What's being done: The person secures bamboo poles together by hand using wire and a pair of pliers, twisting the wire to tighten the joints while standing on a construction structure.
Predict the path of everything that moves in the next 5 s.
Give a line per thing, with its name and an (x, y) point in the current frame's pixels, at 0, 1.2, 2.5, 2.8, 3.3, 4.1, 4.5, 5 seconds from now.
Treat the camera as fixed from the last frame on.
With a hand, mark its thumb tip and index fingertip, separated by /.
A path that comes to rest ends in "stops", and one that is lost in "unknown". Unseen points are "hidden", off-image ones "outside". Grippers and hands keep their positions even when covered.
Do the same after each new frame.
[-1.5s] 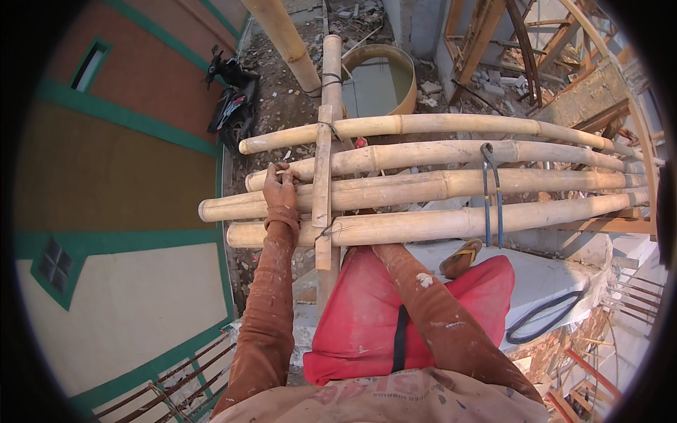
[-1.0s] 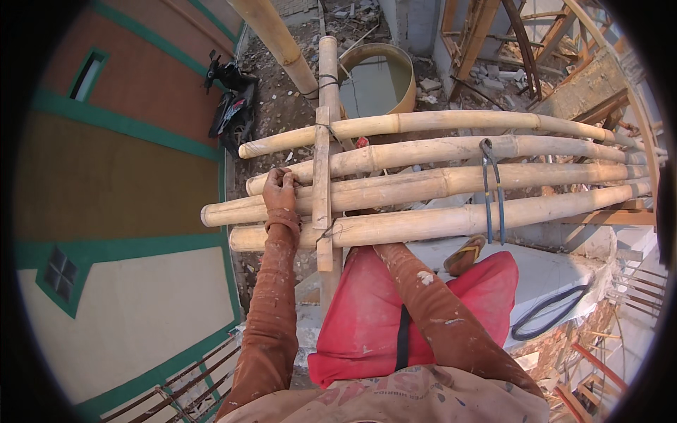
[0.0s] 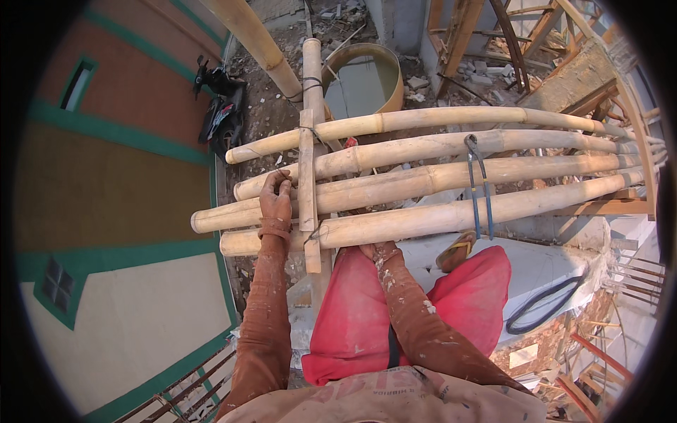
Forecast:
thin piece of tie wire: (286, 176) hidden (319, 194) (320, 189) (317, 194) (314, 192) (313, 191) (325, 188)
left hand: (289, 181)/(289, 175) (343, 207)/(300, 170) (306, 177)/(306, 173) (311, 185)/(311, 181) (312, 182)/(311, 179) (317, 190)/(315, 187) (327, 203)/(315, 187) (331, 200)/(317, 187)
right hand: (357, 230)/(359, 219) (372, 235)/(366, 230) (338, 198)/(340, 194) (331, 193)/(335, 188) (320, 201)/(323, 194) (320, 196)/(320, 189) (311, 190)/(312, 182) (327, 179)/(334, 180)

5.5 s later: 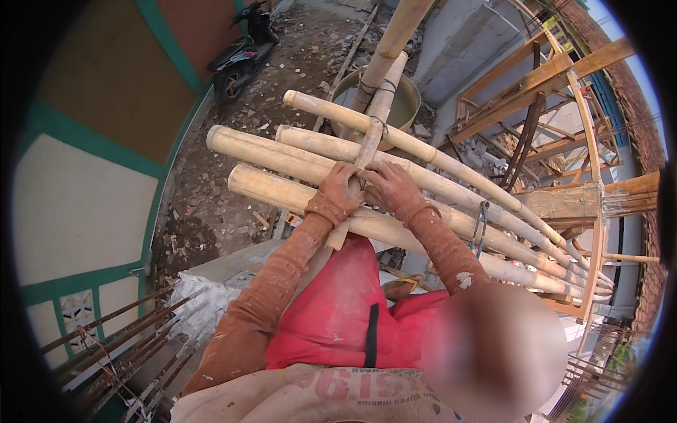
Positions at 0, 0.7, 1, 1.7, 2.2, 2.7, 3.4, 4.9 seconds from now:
blue-handled pliers: (480, 227) (480, 227) (480, 227) (476, 227) (474, 218) (418, 182) (401, 175) hidden
thin piece of tie wire: (358, 177) (357, 178) (364, 178) (346, 168) (346, 167) (358, 179) (358, 178) hidden
left hand: (363, 192)/(358, 172) (361, 192)/(356, 174) (362, 192)/(358, 174) (351, 180)/(351, 164) (340, 174)/(348, 167) (351, 185)/(357, 159) (352, 182)/(359, 160) (355, 190)/(364, 159)
right hand: (368, 191)/(365, 174) (360, 182)/(368, 180) (373, 181)/(376, 187) (464, 246)/(468, 243) (466, 238)/(460, 232) (433, 202)/(424, 181) (430, 191)/(414, 176) (408, 195)/(411, 191)

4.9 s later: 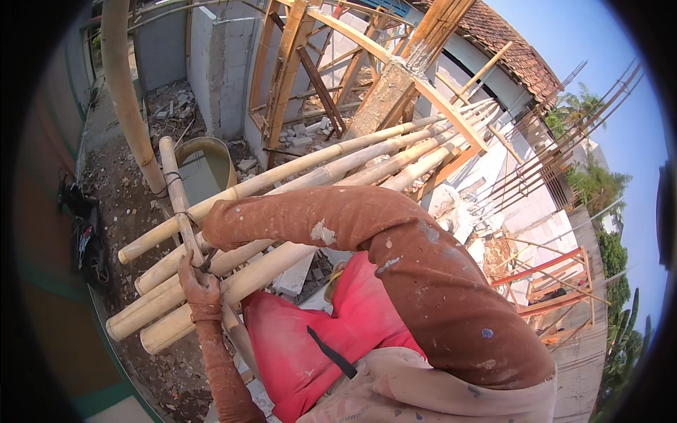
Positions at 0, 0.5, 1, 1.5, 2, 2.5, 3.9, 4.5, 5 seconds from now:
blue-handled pliers: hidden hidden (236, 248) (216, 237) (221, 232) (223, 248) (218, 233) (222, 245) (214, 239)
left hand: (207, 276)/(189, 251) (224, 245)/(211, 234) (240, 241)/(227, 238) (233, 233)/(207, 224) (237, 238)/(220, 223) (234, 242)/(206, 230) (232, 235)/(214, 217) (238, 242)/(209, 228) (232, 234)/(206, 222)
right hand: (235, 243)/(237, 237) (216, 237)/(210, 229) (247, 250)/(253, 248) (223, 226)/(223, 218) (242, 216)/(243, 208) (228, 236)/(240, 226) (238, 214)/(241, 207) (230, 230)/(239, 220) (231, 234)/(228, 222)

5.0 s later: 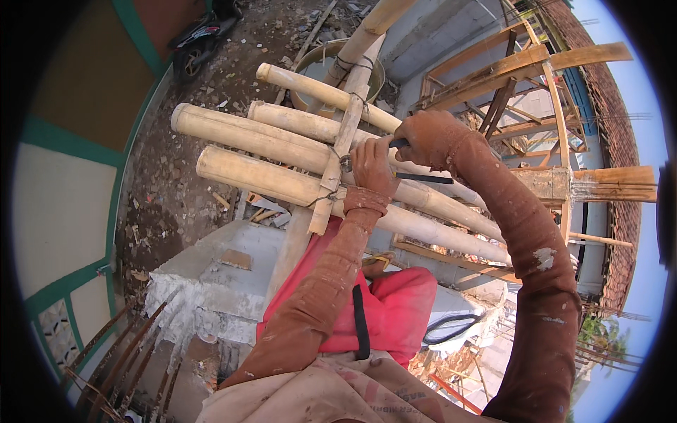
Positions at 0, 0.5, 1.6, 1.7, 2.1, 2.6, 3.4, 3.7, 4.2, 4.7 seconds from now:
blue-handled pliers: (396, 160) (396, 142) (384, 192) (377, 187) (370, 186) (374, 189) hidden hidden hidden hidden
thin piece of tie wire: (336, 157) (340, 158) hidden hidden hidden hidden hidden hidden hidden (350, 167)
left hand: (391, 165)/(389, 136) (393, 150)/(390, 131) (388, 176)/(382, 148) (376, 173)/(373, 144) (364, 171)/(366, 140) (371, 176)/(369, 139) (385, 164)/(364, 132) (386, 168)/(363, 137) (379, 172)/(358, 137) (389, 165)/(380, 133)
right hand: (408, 171)/(410, 158) (412, 126)/(403, 119) (396, 177)/(394, 159) (388, 173)/(385, 154) (379, 162)/(377, 142) (381, 161)/(375, 145) (362, 159)/(358, 138) (362, 150)/(361, 135) (349, 148)/(348, 133) (394, 167)/(395, 149)

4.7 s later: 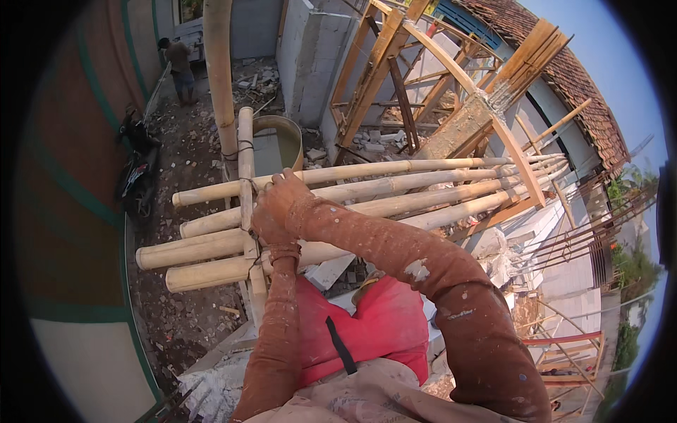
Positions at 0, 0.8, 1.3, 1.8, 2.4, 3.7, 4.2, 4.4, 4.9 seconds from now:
blue-handled pliers: hidden (273, 206) (266, 190) (262, 180) (296, 212) (285, 220) (288, 221) (329, 221) (355, 231)
thin piece of tie wire: (252, 237) (248, 233) (257, 230) (264, 227) (257, 229) (252, 231) (251, 230) (250, 234) hidden
left hand: (286, 215)/(260, 198) (282, 200)/(266, 194) (277, 191)/(264, 182) (267, 184)/(254, 180) (289, 205)/(288, 205) (230, 230)/(214, 212) (239, 230)/(237, 219) (250, 226)/(235, 216) (252, 231)/(232, 214)
right hand: (276, 218)/(272, 204) (284, 204)/(259, 186) (266, 172)/(263, 167) (259, 166)/(255, 166) (315, 221)/(313, 210) (314, 225)/(318, 223) (306, 220)/(309, 218) (354, 219)/(342, 220) (377, 249)/(368, 238)

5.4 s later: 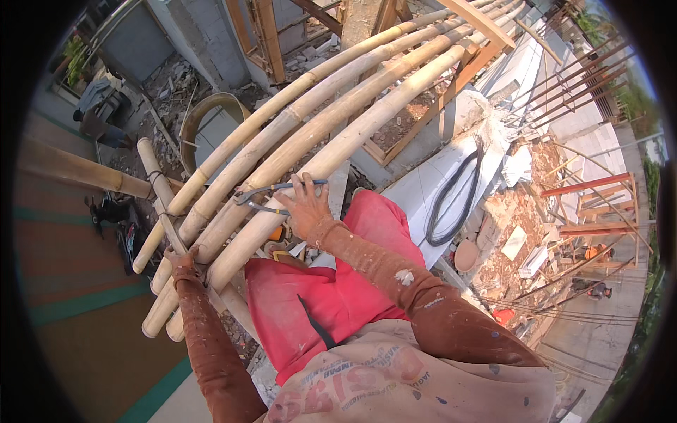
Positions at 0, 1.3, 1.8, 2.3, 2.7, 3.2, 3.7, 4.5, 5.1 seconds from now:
looped bundle of dark wire: (455, 197) (479, 191) (474, 193) (468, 191) (465, 186) (470, 187) (467, 184) (466, 183) (459, 191)
thin strand of tie wire: hidden (443, 223) (438, 227) (434, 230) (435, 229) (440, 231) (434, 232) (427, 231) (364, 284)
left hand: (196, 245)/(172, 244) (417, 223)/(412, 208) (414, 211)/(415, 206) (424, 215)/(425, 211) (425, 222)/(426, 216) (430, 223)/(430, 215) (422, 221)/(424, 215) (403, 226)/(408, 224) (334, 264)/(347, 259)
right hand: (292, 214)/(281, 194) (455, 233)/(464, 225) (450, 236)/(459, 226) (445, 233)/(453, 223) (436, 230)/(446, 222) (438, 232)/(450, 221) (435, 229)/(445, 217) (432, 225)/(441, 215) (426, 231)/(435, 218)

